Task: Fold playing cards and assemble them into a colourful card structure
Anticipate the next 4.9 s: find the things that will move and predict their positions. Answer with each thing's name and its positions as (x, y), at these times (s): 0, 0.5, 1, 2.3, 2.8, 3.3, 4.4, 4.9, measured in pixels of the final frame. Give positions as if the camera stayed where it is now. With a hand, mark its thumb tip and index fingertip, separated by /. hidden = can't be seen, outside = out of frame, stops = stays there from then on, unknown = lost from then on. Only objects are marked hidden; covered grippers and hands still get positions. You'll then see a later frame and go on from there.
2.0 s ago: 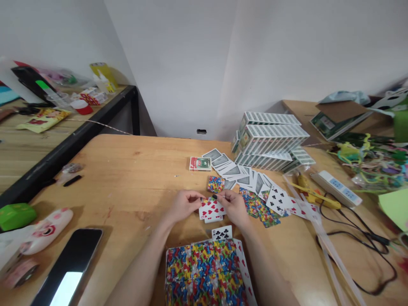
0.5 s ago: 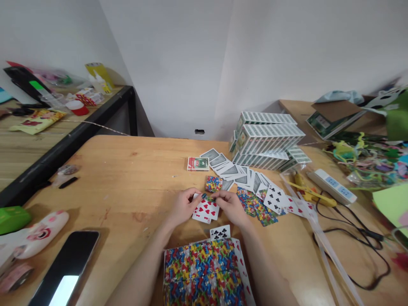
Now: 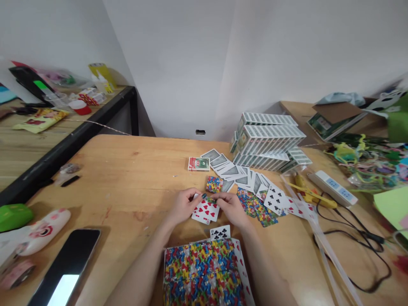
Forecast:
interlocked red heart playing cards with colourful backs: (206, 209) (206, 210) (207, 211) (205, 212) (206, 213) (208, 199) (203, 203) (203, 202)
left hand: (203, 197)/(203, 201) (203, 197)/(203, 201) (204, 199)/(205, 202) (204, 202)/(204, 205) (197, 204)/(207, 202) (204, 204)/(204, 190) (200, 190)/(197, 193) (199, 189)/(197, 190)
right hand: (218, 202)/(209, 200) (219, 204)/(209, 201) (211, 202)/(211, 204) (212, 199)/(210, 202) (212, 199)/(210, 202) (218, 192)/(216, 191) (211, 200)/(208, 198) (210, 199)/(209, 200)

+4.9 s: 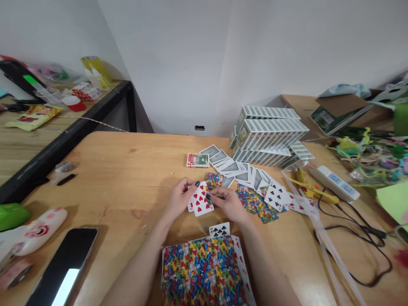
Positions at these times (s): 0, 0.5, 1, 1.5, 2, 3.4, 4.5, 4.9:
interlocked red heart playing cards with colourful backs: (201, 199) (204, 194) (205, 192) (205, 191) (203, 192) (203, 195) (201, 192) (202, 190)
right hand: (209, 196)/(208, 198) (212, 193)/(213, 194) (214, 192)/(214, 192) (214, 193)/(214, 195) (212, 195)/(214, 202) (208, 196)/(212, 207) stops

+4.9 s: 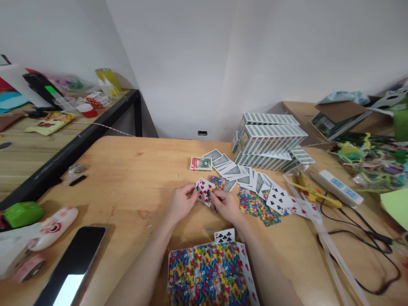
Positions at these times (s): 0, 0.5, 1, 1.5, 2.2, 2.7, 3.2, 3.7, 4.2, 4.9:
interlocked red heart playing cards with colourful backs: (205, 192) (205, 191) (205, 190) (207, 188) (210, 187) (210, 187) (211, 188) (213, 187) (210, 191) (209, 192)
left hand: (197, 191)/(202, 190) (197, 190)/(200, 188) (197, 191)/(200, 188) (199, 191)/(202, 189) (200, 191)/(204, 187) (201, 192)/(205, 188) (202, 191)/(205, 185) (202, 191)/(204, 183) (203, 192)/(207, 187) (204, 189)/(205, 186)
right hand: (210, 194)/(214, 209) (211, 193)/(214, 207) (210, 194)/(218, 206) (214, 191)/(216, 202) (215, 191)/(218, 202) (211, 196)/(217, 205) (213, 193)/(218, 203) (214, 190)/(215, 197) (210, 193)/(214, 201) (210, 193)/(214, 202)

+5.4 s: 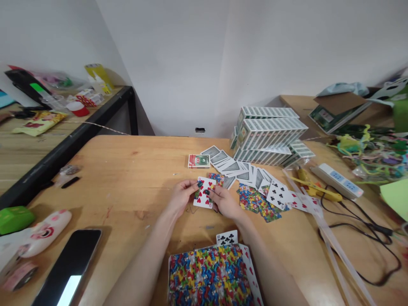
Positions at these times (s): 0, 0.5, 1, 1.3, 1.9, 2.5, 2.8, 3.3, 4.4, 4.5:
interlocked red heart playing cards with colourful backs: (205, 192) (209, 187) (210, 198) (208, 194) (208, 207) (206, 208) (200, 198) (205, 204) stops
left hand: (202, 186)/(200, 187) (204, 186)/(205, 183) (207, 193)/(208, 196) (204, 187)/(203, 189) (206, 196)/(203, 203) (203, 197)/(200, 203) (196, 190)/(194, 196) (200, 199)/(206, 198) (201, 200)/(205, 203) (201, 200)/(202, 205)
right hand: (206, 192)/(212, 202) (210, 187)/(215, 197) (213, 188)/(213, 190) (215, 187)/(215, 188) (213, 198)/(219, 204) (216, 203)/(209, 202) (216, 194)/(210, 192) (211, 194)/(208, 196) stops

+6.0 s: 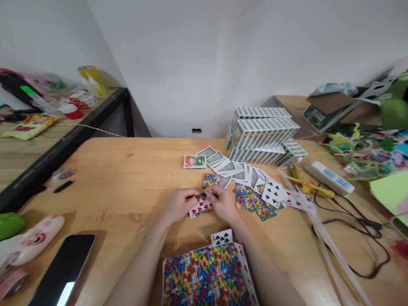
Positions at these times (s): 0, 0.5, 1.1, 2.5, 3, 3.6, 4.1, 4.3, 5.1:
interlocked red heart playing cards with colourful backs: (201, 206) (201, 203) (201, 204) (205, 202) (204, 188) stops
left hand: (195, 199)/(202, 200) (197, 198)/(202, 195) (194, 200)/(203, 194) (200, 191)/(200, 194) (198, 189)/(197, 178) (197, 188)/(196, 174) stops
right hand: (207, 194)/(203, 196) (208, 193)/(205, 195) (208, 193)/(206, 194) (211, 193)/(206, 195) (211, 186)/(211, 185) (210, 188)/(209, 173) (210, 188)/(209, 175) (210, 189)/(210, 177) (211, 186)/(211, 178)

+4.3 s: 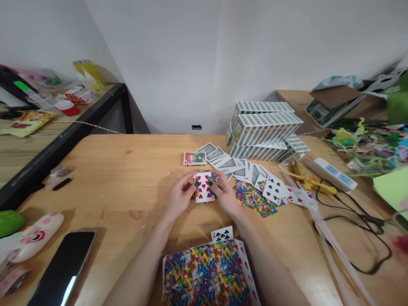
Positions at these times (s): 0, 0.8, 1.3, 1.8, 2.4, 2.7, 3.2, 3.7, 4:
left hand: (198, 185)/(198, 173) (198, 185)/(196, 171) (197, 184)/(196, 174) (205, 195)/(198, 171) (206, 196)/(200, 171) (206, 196)/(199, 171) (196, 183)/(196, 174) stops

